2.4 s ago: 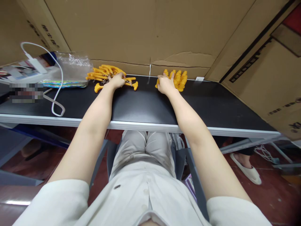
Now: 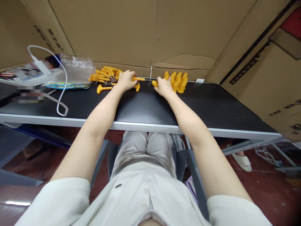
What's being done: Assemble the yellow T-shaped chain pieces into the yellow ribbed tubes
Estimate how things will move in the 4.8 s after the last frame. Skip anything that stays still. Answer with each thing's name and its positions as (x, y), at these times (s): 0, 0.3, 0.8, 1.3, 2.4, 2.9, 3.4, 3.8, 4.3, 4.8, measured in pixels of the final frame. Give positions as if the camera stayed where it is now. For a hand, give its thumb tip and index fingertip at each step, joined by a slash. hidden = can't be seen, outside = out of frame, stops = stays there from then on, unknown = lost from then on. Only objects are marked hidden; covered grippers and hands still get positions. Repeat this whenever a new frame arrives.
yellow ribbed tube: (156, 83) (156, 82) (153, 80) (151, 80) (152, 78) (153, 77) (155, 78) (152, 77) stops
left hand: (136, 81)/(136, 77) (136, 81)/(136, 77) (140, 82)/(140, 77) (136, 83)/(138, 76) (137, 82)/(139, 75) stops
right hand: (155, 87)/(155, 82) (155, 85)/(155, 81) (154, 84)/(149, 77) (152, 84)/(151, 76) (155, 73)/(156, 79) (155, 70)/(156, 79) (157, 66)/(159, 83) (155, 75)/(155, 78) (155, 72)/(155, 75) (155, 72)/(154, 77)

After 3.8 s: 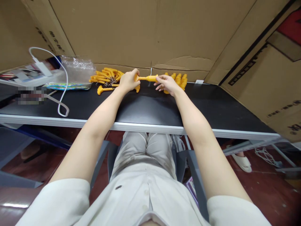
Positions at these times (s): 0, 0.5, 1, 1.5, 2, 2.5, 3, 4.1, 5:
left hand: (138, 83)/(139, 75) (140, 82)/(140, 75) (141, 82)/(140, 75) (141, 82)/(140, 75) (142, 82)/(141, 75) (142, 82)/(141, 75) (141, 82)/(141, 74) (141, 82)/(140, 76) (139, 81)/(139, 68)
right hand: (154, 77)/(155, 80) (155, 74)/(155, 77) (155, 73)/(154, 78) (154, 76)/(155, 78) (153, 68)/(154, 79) (157, 68)/(155, 79) (157, 75)/(157, 76) (157, 74)/(157, 78) unknown

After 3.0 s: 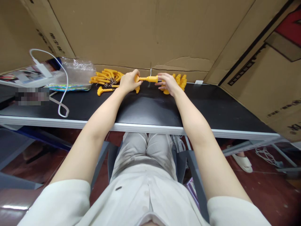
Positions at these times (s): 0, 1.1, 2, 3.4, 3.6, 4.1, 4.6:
yellow T-shaped piece with metal spiral: (142, 78) (142, 79) hidden (158, 79) stops
yellow ribbed tube: (152, 79) (153, 79) hidden (164, 81) hidden hidden hidden
left hand: (141, 82)/(140, 75) (141, 82)/(140, 76) (138, 82)/(139, 69) (134, 84)/(138, 83) (134, 84)/(137, 83) (132, 86)/(135, 82) (132, 91)/(136, 88)

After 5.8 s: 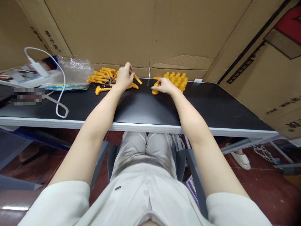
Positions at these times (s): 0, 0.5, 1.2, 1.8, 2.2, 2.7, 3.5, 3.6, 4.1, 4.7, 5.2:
yellow T-shaped piece with metal spiral: (137, 78) (134, 84) (136, 78) (138, 78) (139, 78) (142, 79) (140, 78) stops
yellow ribbed tube: (155, 89) (154, 88) (155, 84) (155, 82) (157, 81) (153, 81) (151, 78) stops
left hand: (133, 75)/(134, 70) (133, 77)/(133, 67) (136, 82)/(137, 80) (137, 80)/(138, 78) (136, 80)/(139, 78) (139, 83)/(143, 77) (136, 81)/(137, 75) (136, 80)/(138, 74) (136, 79)/(138, 73) (136, 79)/(138, 72) (139, 80)/(139, 72)
right hand: (152, 88)/(155, 87) (151, 91)/(155, 89) (156, 89)/(154, 84) (159, 86)/(155, 81) (159, 85)/(156, 81) (155, 84)/(151, 80) (152, 81)/(155, 77) (152, 76)/(156, 79) (153, 66)/(156, 82) (158, 68)/(154, 78) (153, 77)/(153, 75)

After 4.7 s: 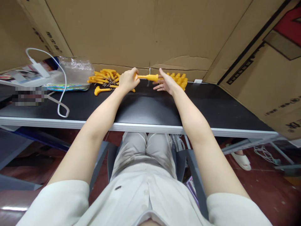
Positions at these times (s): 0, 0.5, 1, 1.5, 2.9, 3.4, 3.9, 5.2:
yellow T-shaped piece with metal spiral: (141, 77) (140, 77) (140, 77) (141, 77) hidden (155, 77) stops
yellow ribbed tube: (152, 78) (152, 78) (152, 78) (153, 78) hidden (162, 78) hidden hidden
yellow T-shaped piece with metal spiral: (133, 90) (133, 90) (133, 90) (133, 90) (133, 90) (133, 90) (132, 89) (137, 70)
yellow ribbed tube: hidden hidden hidden hidden hidden hidden (159, 83) (149, 86)
left hand: (137, 80)/(139, 73) (140, 80)/(139, 72) (140, 80)/(139, 72) (141, 80)/(140, 72) (137, 84)/(137, 72) (138, 84)/(139, 78) (129, 90)/(131, 85) (141, 62)/(134, 59)
right hand: (158, 68)/(154, 79) (153, 78)/(153, 76) (151, 72)/(153, 78) (152, 65)/(152, 79) unknown

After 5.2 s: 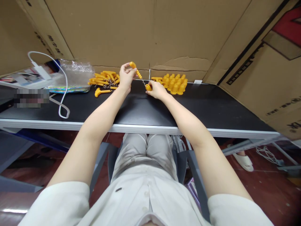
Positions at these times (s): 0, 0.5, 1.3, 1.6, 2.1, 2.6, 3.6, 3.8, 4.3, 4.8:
yellow T-shaped piece with metal spiral: (137, 72) (138, 72) (142, 80) stops
yellow ribbed tube: (149, 87) (149, 87) (153, 83) (152, 82) stops
left hand: (141, 63)/(134, 61) (142, 67)/(136, 61) (139, 84)/(141, 71) (138, 84)/(138, 77) (136, 83)/(139, 75) (137, 82)/(140, 75) (140, 82)/(139, 75) stops
right hand: (147, 93)/(147, 87) (147, 91)/(147, 87) (150, 86)/(149, 80) (150, 86)/(148, 77) (150, 69)/(157, 82) (157, 72)/(159, 83) (149, 76)/(152, 78) (149, 71)/(151, 79) (150, 69)/(153, 79) (151, 69)/(153, 79)

